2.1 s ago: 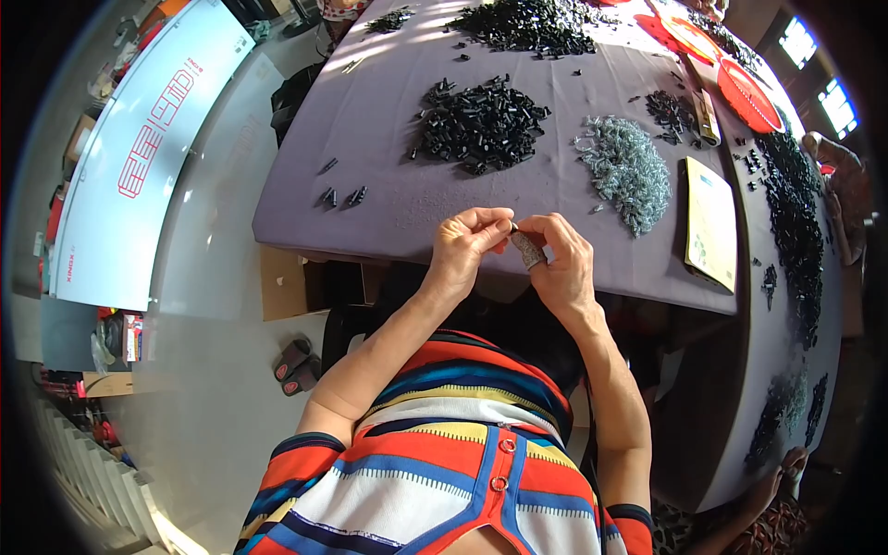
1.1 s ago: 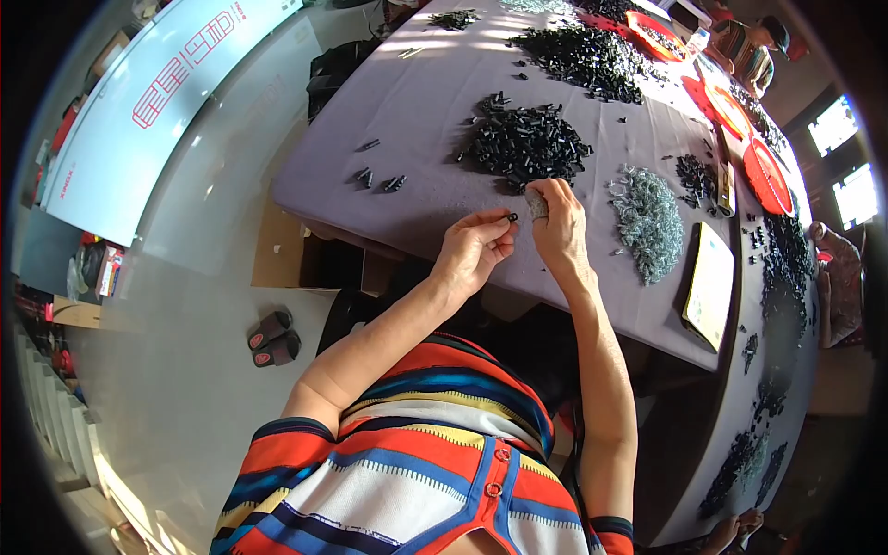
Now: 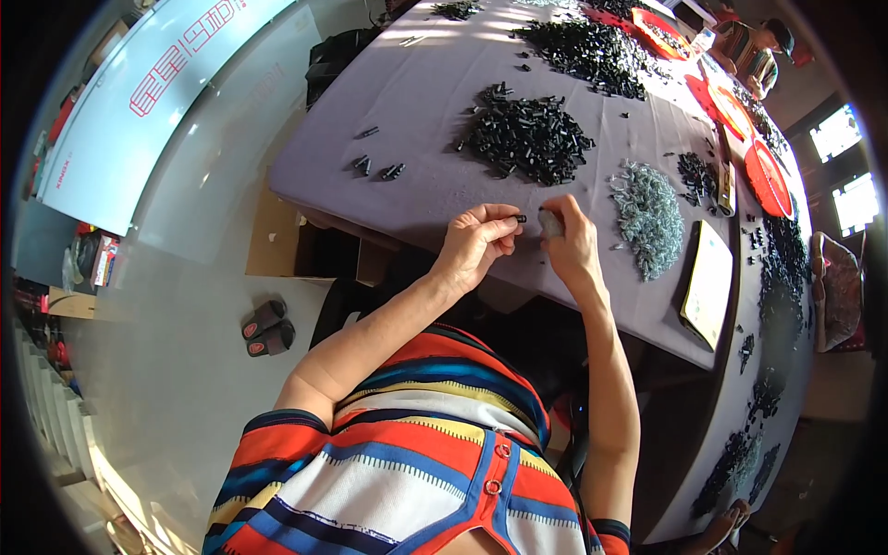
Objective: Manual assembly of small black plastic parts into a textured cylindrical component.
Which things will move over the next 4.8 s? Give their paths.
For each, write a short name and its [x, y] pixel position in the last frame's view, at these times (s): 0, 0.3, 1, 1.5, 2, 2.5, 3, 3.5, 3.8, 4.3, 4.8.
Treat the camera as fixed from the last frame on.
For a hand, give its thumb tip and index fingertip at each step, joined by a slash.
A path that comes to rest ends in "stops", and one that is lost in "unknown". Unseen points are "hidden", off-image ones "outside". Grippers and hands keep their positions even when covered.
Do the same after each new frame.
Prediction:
small black plastic clip piece: [520, 218] [529, 237] [530, 234] [532, 233] [532, 235] [530, 235] [537, 257] [547, 263] [548, 260] [554, 262] hidden
left hand: [511, 220]/[516, 212] [523, 235]/[528, 228] [526, 237]/[533, 224] [528, 237]/[534, 223] [531, 240]/[536, 228] [529, 240]/[535, 226] [533, 251]/[534, 226] [537, 258]/[546, 230] [533, 255]/[541, 229] [539, 258]/[542, 229] [523, 230]/[518, 211]
right hand: [548, 224]/[545, 211] [544, 255]/[544, 243] [542, 258]/[543, 248] [543, 259]/[545, 253] [545, 255]/[544, 252] [540, 257]/[546, 251] [523, 276]/[537, 241] [526, 286]/[539, 251] [536, 289]/[541, 245] [546, 284]/[546, 247] [551, 266]/[559, 225]

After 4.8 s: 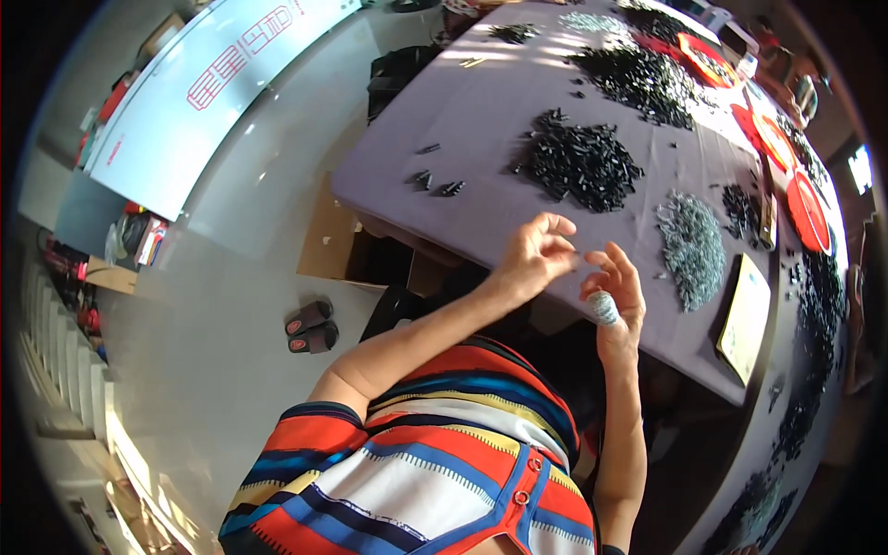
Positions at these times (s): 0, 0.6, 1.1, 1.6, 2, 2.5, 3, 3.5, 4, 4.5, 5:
left hand: [571, 253]/[567, 233] [467, 176]/[446, 144] [448, 171]/[442, 165] [343, 169]/[344, 167] [343, 203]/[349, 207] [312, 209]/[315, 208] [485, 166]/[490, 155] [580, 224]/[586, 218] [582, 226]/[589, 221] [640, 263]/[644, 263] [639, 258]/[632, 260]
right hand: [595, 288]/[605, 249] [598, 274]/[594, 257] [592, 278]/[589, 262] [588, 279]/[585, 264] [589, 282]/[587, 265] [587, 314]/[590, 297] outside [678, 422]/[679, 402] [662, 280]/[661, 269] [644, 275]/[648, 270] [658, 278]/[662, 272]

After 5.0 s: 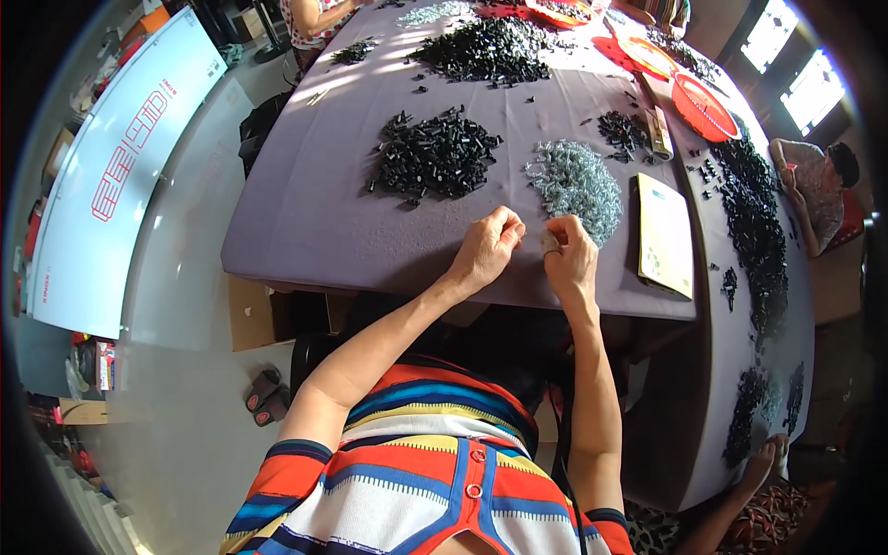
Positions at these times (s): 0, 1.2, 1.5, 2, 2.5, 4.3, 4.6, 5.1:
left hand: [522, 225]/[517, 229] [471, 177]/[458, 148] [457, 191]/[457, 170] [441, 203]/[443, 191] [456, 166]/[449, 141] [394, 154]/[393, 153] [405, 156]/[405, 150] [408, 144]/[409, 137]
right hand: [550, 236]/[552, 229] [536, 245]/[530, 227] stops

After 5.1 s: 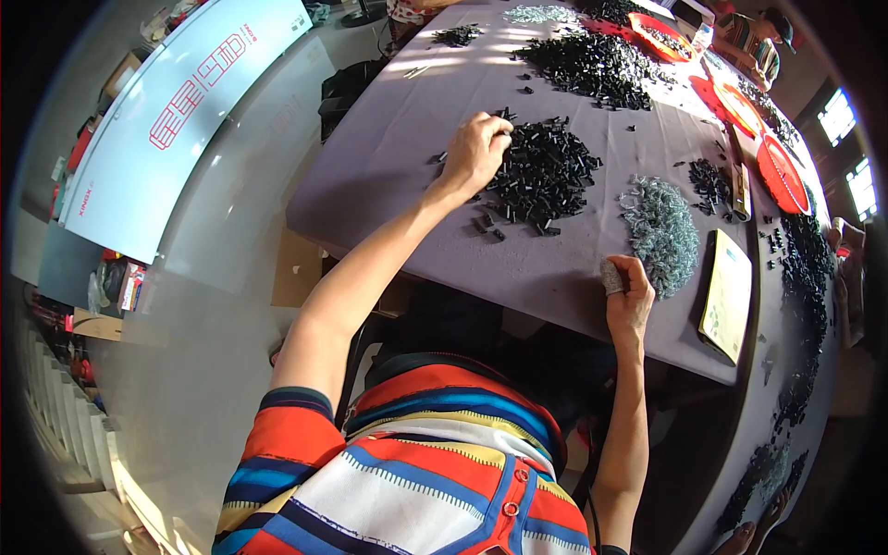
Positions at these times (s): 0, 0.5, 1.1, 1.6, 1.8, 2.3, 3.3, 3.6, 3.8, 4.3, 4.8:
small black plastic clip piece: hidden [532, 230] [555, 262] [527, 269] [515, 272] [508, 266] [541, 258] stops
left hand: [510, 143]/[512, 136] [534, 238]/[536, 221] [545, 246]/[548, 246] [527, 269]/[529, 268] [504, 262]/[504, 261] [496, 255]/[503, 253] [529, 252]/[533, 246] [532, 256]/[538, 247] [532, 257]/[538, 247] [534, 259]/[541, 246] [536, 263]/[541, 245]
right hand: [615, 275]/[613, 259] [614, 280]/[610, 260] [573, 284]/[573, 267] [543, 293]/[548, 283] [542, 282]/[545, 269] [552, 237]/[546, 224] [562, 270]/[564, 261] [559, 280]/[563, 277] stops

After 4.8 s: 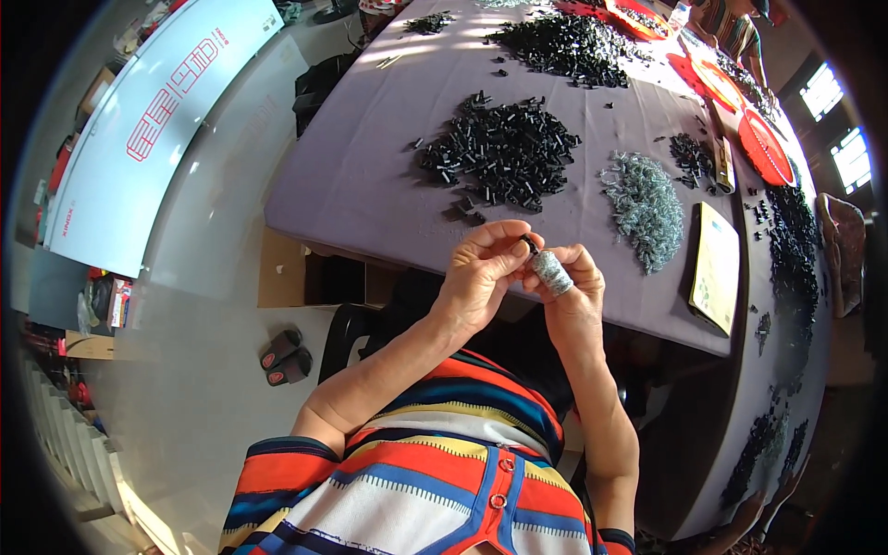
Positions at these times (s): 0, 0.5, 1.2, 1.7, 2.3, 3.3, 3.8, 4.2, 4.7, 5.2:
small black plastic clip piece: [527, 241] [531, 243] [533, 253] [536, 264] [541, 268] [490, 232] [472, 224] [436, 214] [398, 204] [365, 197]
left hand: [520, 244]/[524, 225] [526, 249]/[528, 232] [520, 254]/[525, 232] [526, 258]/[531, 234] [527, 266]/[534, 238] [480, 229]/[484, 216] [462, 219]/[470, 211] [421, 197]/[426, 189] [392, 196]/[390, 184] [476, 219]/[479, 215]
right hand: [543, 260]/[546, 259] [544, 262]/[547, 261] [530, 270]/[550, 263] [514, 285]/[533, 239] [521, 292]/[528, 255] [623, 248]/[622, 239] [622, 242]/[618, 230] [622, 245]/[621, 236] [618, 246]/[620, 239] [614, 247]/[615, 234]

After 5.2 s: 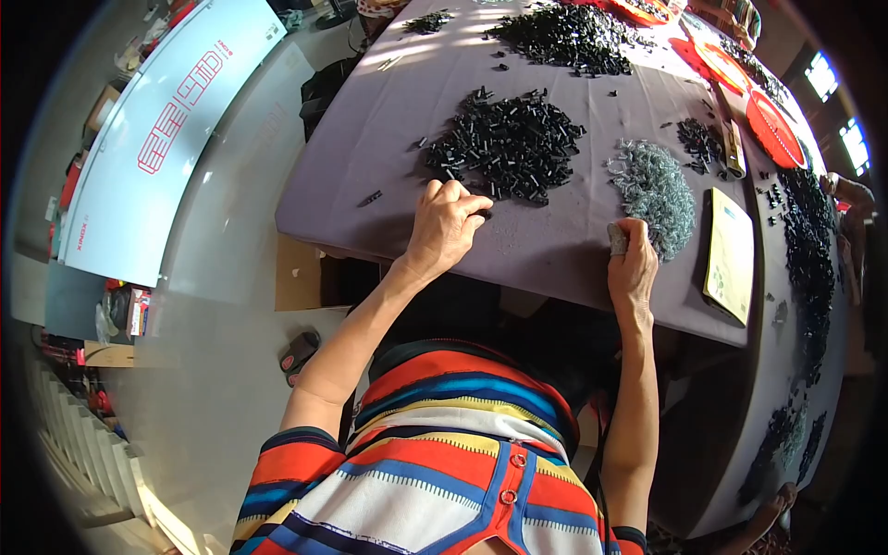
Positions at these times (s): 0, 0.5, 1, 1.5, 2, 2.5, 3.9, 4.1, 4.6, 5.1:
small black plastic clip piece: hidden hidden [525, 240] [517, 257] [500, 246] [501, 243] [494, 237] [512, 241] [530, 241] [533, 243]
left hand: [481, 215]/[484, 211] [484, 218]/[490, 222] [522, 237]/[526, 230] [508, 252]/[512, 246] [489, 236]/[494, 232] [489, 236]/[493, 233] [484, 234]/[487, 225] [499, 236]/[504, 228] [521, 242]/[528, 228] [522, 250]/[528, 229]
right hand: [622, 237]/[623, 223] [560, 246]/[558, 236] [535, 266]/[537, 244] [526, 271]/[527, 253] [553, 221]/[539, 205] [513, 194]/[510, 187] [529, 213]/[520, 195] [535, 257]/[539, 240] [547, 273]/[551, 258] [558, 287]/[548, 263]

